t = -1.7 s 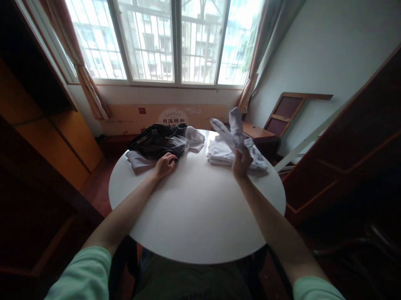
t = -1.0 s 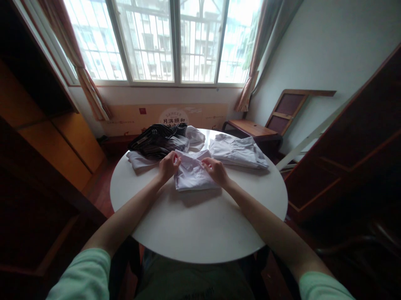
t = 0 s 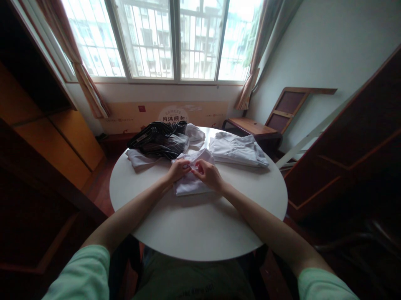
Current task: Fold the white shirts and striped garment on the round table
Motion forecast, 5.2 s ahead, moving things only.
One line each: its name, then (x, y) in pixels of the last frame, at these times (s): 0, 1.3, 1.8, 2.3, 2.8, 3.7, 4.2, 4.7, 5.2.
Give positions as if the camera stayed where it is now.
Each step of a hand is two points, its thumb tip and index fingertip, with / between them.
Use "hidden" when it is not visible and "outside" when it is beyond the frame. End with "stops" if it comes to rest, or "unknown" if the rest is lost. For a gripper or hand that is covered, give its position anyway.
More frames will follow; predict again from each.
white shirt: (194, 176) (195, 176) (195, 176) (195, 177) (195, 177) (195, 177) (196, 174) (194, 170) (192, 168)
right hand: (193, 171)/(195, 169) (196, 167)/(197, 168) (197, 165)/(199, 166) (198, 164)/(200, 166) (196, 167)/(198, 169) (198, 166)/(199, 169) (204, 161)/(207, 164) (192, 178)/(197, 181) (198, 169)/(198, 173)

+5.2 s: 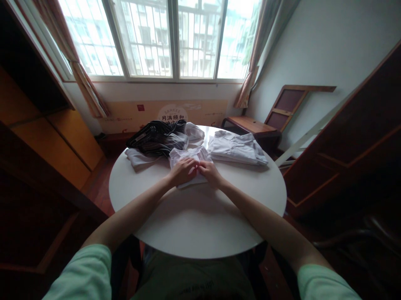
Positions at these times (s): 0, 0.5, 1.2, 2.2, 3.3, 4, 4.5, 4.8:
white shirt: (192, 167) (192, 167) (193, 166) (203, 147) (201, 175) stops
left hand: (195, 169)/(198, 167) (197, 169)/(195, 172) (197, 171)/(200, 173) (195, 160)/(190, 158) (191, 165)/(191, 162) (188, 165)/(190, 160) (192, 167)/(193, 168) (194, 164)/(192, 162)
right hand: (197, 167)/(197, 172) (198, 167)/(201, 171) (201, 166)/(204, 170) (225, 150)/(223, 153) (201, 160)/(204, 160) (203, 163)/(204, 164) (204, 164)/(205, 161) (204, 160)/(203, 161)

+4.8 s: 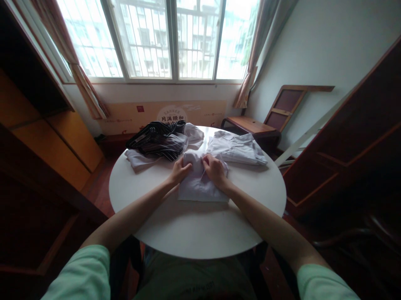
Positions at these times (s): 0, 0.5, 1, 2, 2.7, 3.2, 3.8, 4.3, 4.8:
white shirt: (200, 178) (200, 181) (199, 181) (199, 181) (197, 178) (194, 172) stops
left hand: (193, 165)/(192, 162) (195, 166)/(191, 164) (193, 165)/(189, 165) (194, 167)/(190, 165) (191, 164)/(188, 162) (186, 161)/(184, 159) (184, 160)/(181, 160) (182, 158)/(180, 159) (194, 163)/(192, 162)
right hand: (204, 161)/(202, 162) (198, 165)/(197, 167) (198, 164)/(199, 164) (197, 164)/(199, 165) (201, 159)/(202, 161) (189, 173)/(197, 172) (194, 175)/(196, 176) (194, 170)/(198, 171) (197, 162)/(200, 165)

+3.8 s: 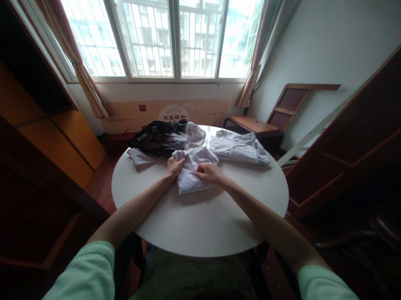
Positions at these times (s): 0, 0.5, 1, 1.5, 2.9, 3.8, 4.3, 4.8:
white shirt: (195, 171) (194, 171) (197, 169) (196, 170) (193, 159) (198, 160) stops
left hand: (185, 159)/(183, 159) (183, 157)/(182, 158) (195, 162)/(193, 161) (196, 167)/(198, 167) (181, 152)/(181, 154) (196, 166)/(195, 162) (194, 158)/(193, 155) (196, 159)/(196, 158)
right hand: (195, 174)/(198, 176) (196, 169)/(199, 170) (198, 162)/(201, 164) (197, 163)/(200, 166) (195, 166)/(195, 163) (200, 163)/(200, 164) (203, 164)/(204, 164) (201, 161)/(200, 164)

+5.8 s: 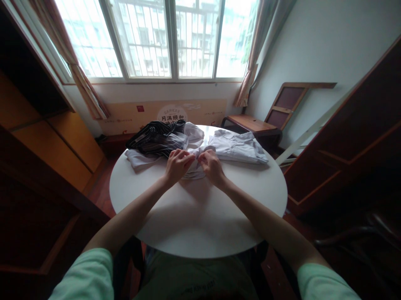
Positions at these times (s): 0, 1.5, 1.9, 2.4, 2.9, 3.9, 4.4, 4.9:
left hand: (194, 159)/(195, 158) (192, 158)/(192, 157) (188, 155)/(181, 151) (191, 158)/(180, 162) (184, 153)/(184, 155) (193, 177)/(192, 175) (180, 157)/(180, 155) (181, 154)/(180, 146)
right hand: (200, 160)/(198, 162) (201, 155)/(203, 156) (208, 151)/(210, 153) (217, 151)/(219, 149) (213, 150)/(214, 148) (205, 158)/(207, 156) (222, 148)/(220, 149) (208, 157)/(205, 161)

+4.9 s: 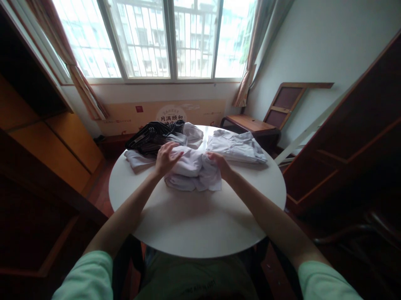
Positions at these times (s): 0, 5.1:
white shirt: (193, 169) (167, 134)
right hand: (207, 157)/(204, 161) (229, 154)/(232, 146)

